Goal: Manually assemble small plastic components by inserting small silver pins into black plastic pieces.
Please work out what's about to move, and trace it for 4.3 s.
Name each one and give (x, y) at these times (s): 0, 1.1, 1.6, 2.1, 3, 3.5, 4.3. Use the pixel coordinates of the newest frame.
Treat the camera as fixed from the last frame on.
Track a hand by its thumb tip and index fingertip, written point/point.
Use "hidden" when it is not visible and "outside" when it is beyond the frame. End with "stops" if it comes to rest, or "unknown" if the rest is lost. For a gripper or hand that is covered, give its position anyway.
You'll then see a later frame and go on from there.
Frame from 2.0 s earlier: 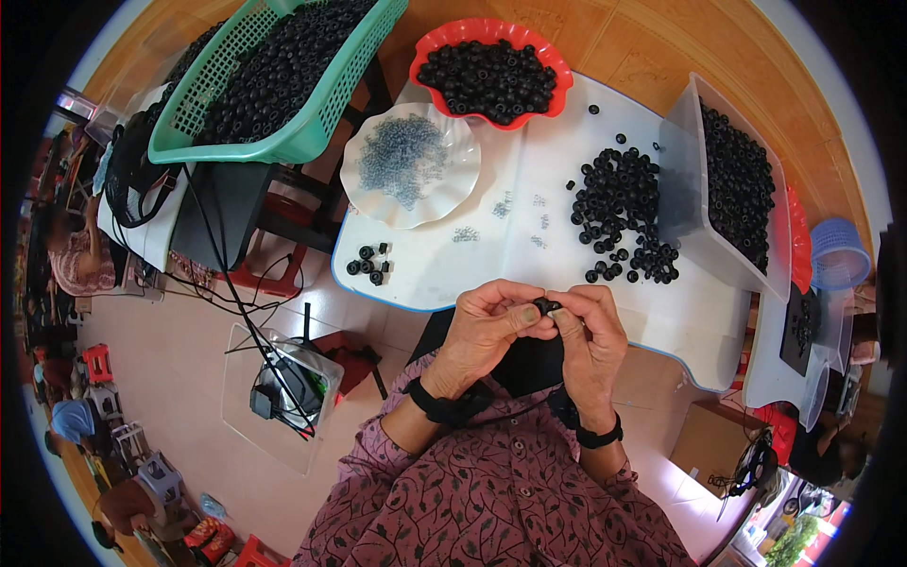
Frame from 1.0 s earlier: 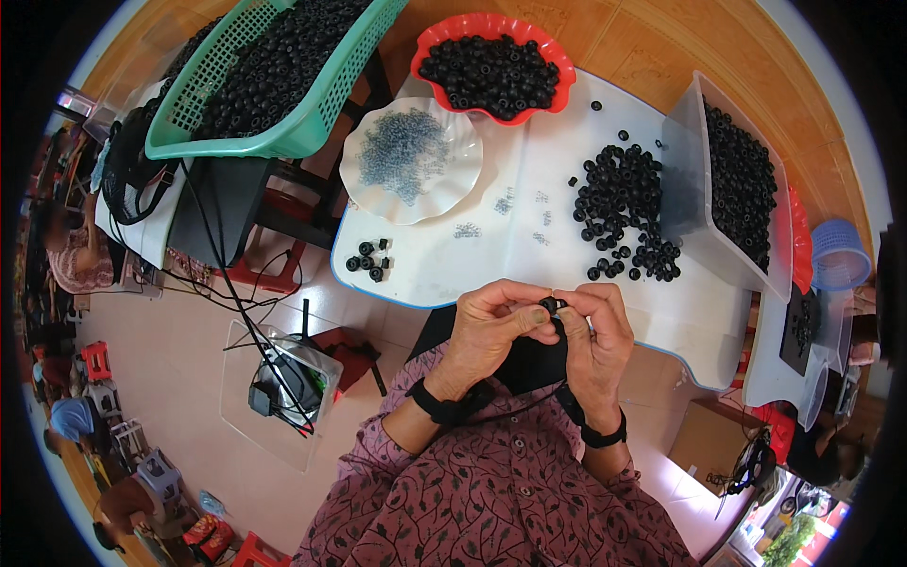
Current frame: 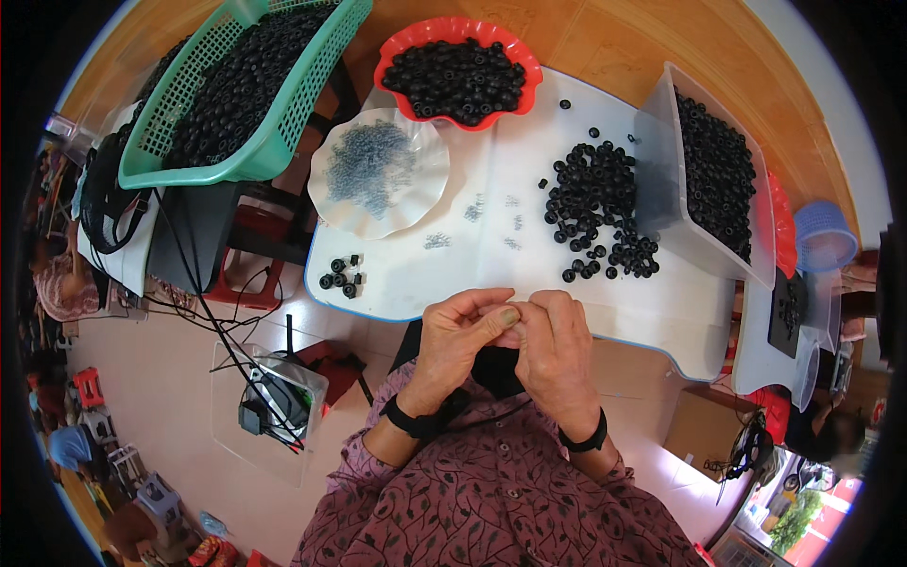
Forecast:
black plastic wheel assembly: hidden (508, 306) (505, 306) (505, 314) (475, 315) (478, 316) (497, 330)
left hand: (505, 312)/(511, 292) (496, 308)/(509, 296) (498, 310)/(510, 288) (491, 319)/(506, 299) (452, 310)/(485, 294) (462, 308)/(481, 298) (505, 349)/(503, 313)
right hand: (520, 325)/(520, 306) (480, 312)/(497, 278) (478, 318)/(501, 277) (480, 326)/(506, 277) (463, 362)/(501, 292) (477, 352)/(501, 293) (518, 329)/(513, 316)

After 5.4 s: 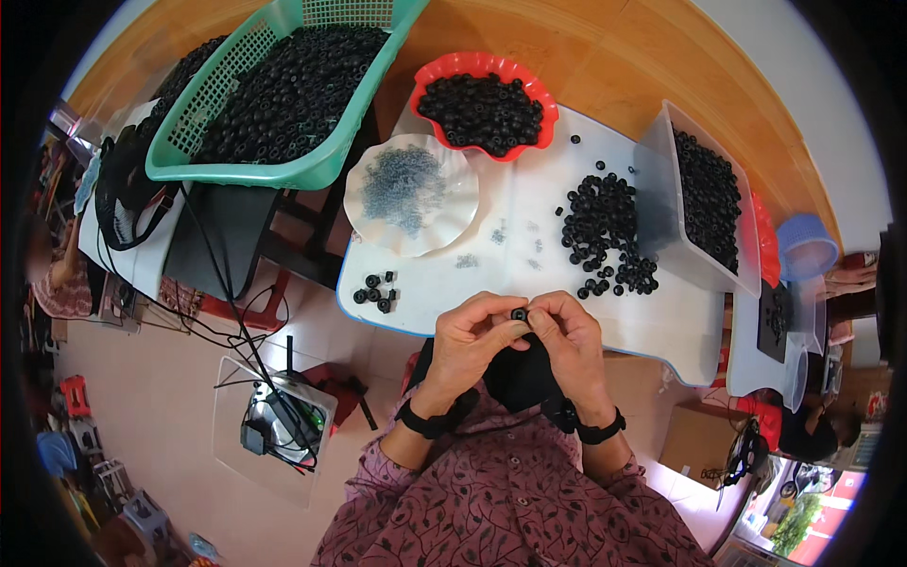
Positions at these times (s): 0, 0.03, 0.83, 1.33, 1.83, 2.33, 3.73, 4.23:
small silver pin: hidden hidden hidden hidden (531, 270) (532, 264) (577, 318) (588, 322)
left hand: (520, 327)/(525, 302) (519, 326)/(523, 301) (489, 299)/(490, 283) (483, 295)/(486, 283) (482, 295)/(486, 283) (481, 294)/(487, 282) (569, 313)/(571, 299) (576, 304)/(579, 290)
right hand: (536, 311)/(533, 312) (535, 310)/(532, 311) (566, 214)/(559, 204) (572, 298)/(572, 292) (542, 278)/(545, 271) (543, 268)/(538, 268) (586, 322)/(578, 322) (592, 328)/(589, 325)

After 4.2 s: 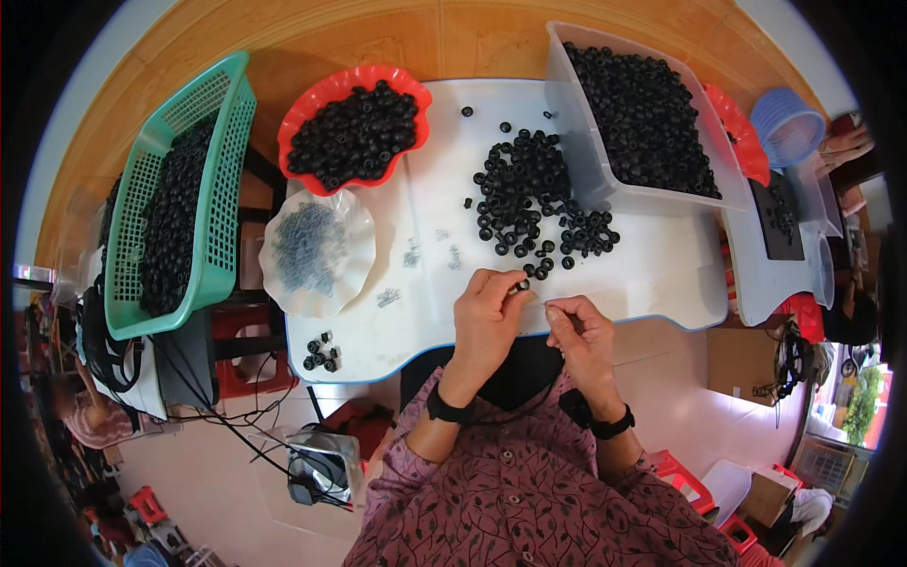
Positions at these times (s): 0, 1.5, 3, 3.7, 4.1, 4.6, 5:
small black plastic wheel: (523, 285) (478, 344) (476, 350) (467, 344) (464, 336) (457, 325) (459, 319)
small silver pin: (546, 305) (494, 335) hidden hidden hidden hidden hidden
left hand: (523, 292)/(521, 276) (474, 333)/(486, 319) (472, 342)/(484, 326) (462, 336)/(475, 322) (463, 331)/(473, 313) (455, 320)/(469, 306) (454, 314)/(468, 301)
right hand: (551, 312)/(548, 308) (502, 343)/(503, 338) (497, 347)/(503, 343) (489, 338)/(492, 337) (483, 332)/(488, 330) (554, 254)/(560, 257) (542, 250)/(550, 250)

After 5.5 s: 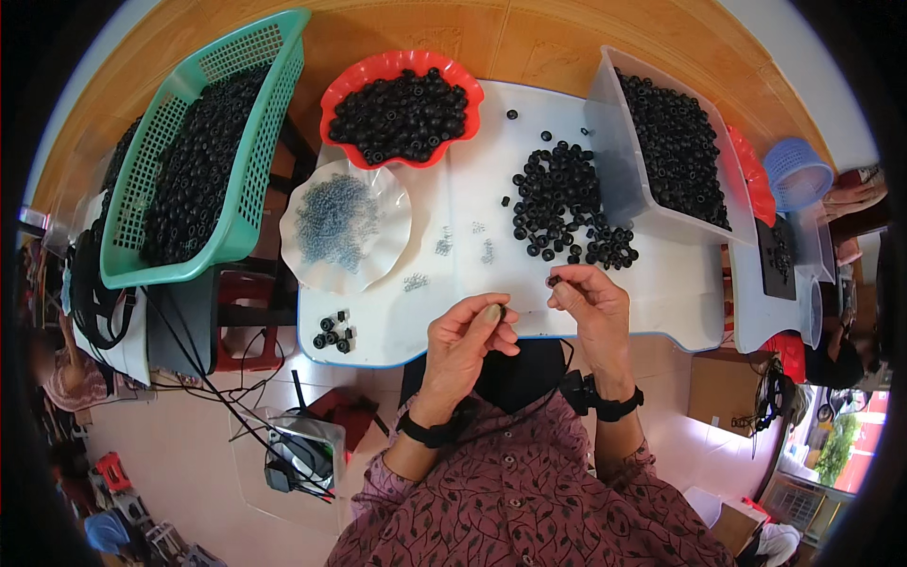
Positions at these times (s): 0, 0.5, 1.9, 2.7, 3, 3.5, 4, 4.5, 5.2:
small black plastic wheel: (502, 312) (521, 322) (533, 385) (525, 398) (526, 407) stops
small black plastic wheel: (554, 282) (531, 319) (549, 393) (542, 409) (543, 420) (532, 423) stops
left hand: (490, 309)/(506, 296) (510, 327)/(523, 311) (518, 386)/(538, 368) (506, 402)/(530, 375) (506, 412)/(526, 382) (503, 412)/(518, 386) (510, 425)/(517, 389) stops
right hand: (558, 287)/(555, 272) (538, 322)/(533, 307) (551, 386)/(551, 373) (544, 398)/(545, 388) (545, 407)/(548, 395) (537, 410)/(540, 400) stops

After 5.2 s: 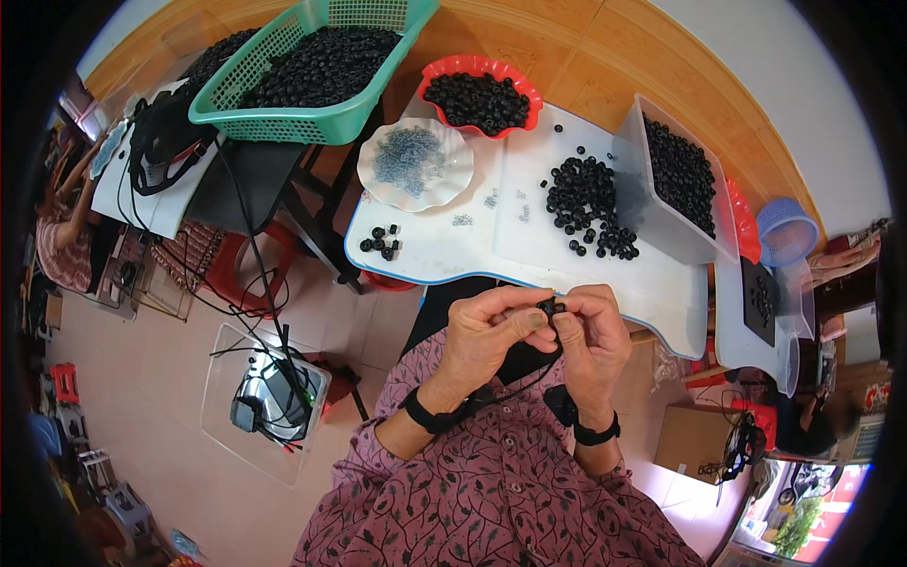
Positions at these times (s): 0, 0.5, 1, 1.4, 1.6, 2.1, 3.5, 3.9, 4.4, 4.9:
left hand: (538, 316)/(544, 292) (539, 317)/(544, 299) (539, 321)/(546, 294) (537, 318)/(541, 296) (533, 318)/(539, 298) (536, 315)/(542, 300) (524, 309)/(534, 296) (520, 297)/(538, 296) (518, 301)/(531, 292) (528, 308)/(536, 286)
right hand: (557, 312)/(565, 303) (558, 312)/(565, 306) (559, 314)/(565, 309) (555, 312)/(561, 308) (555, 313)/(561, 308) (550, 322)/(557, 310) (505, 323)/(532, 279) (513, 327)/(548, 274) (535, 317)/(539, 295) (551, 306)/(550, 293)

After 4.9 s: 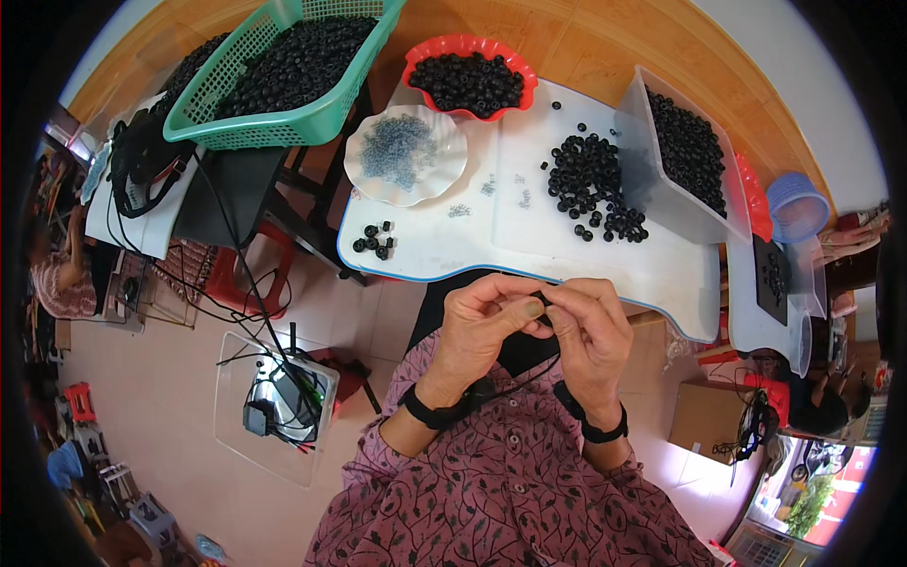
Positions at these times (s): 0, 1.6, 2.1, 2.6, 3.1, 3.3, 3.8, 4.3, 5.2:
left hand: (531, 306)/(539, 282) (541, 313)/(543, 283) (551, 313)/(554, 286) (550, 305)/(554, 282) stops
right hand: (556, 304)/(554, 291) (561, 304)/(560, 293) (569, 310)/(566, 290) (567, 299)/(568, 280) (565, 297)/(566, 287) stops

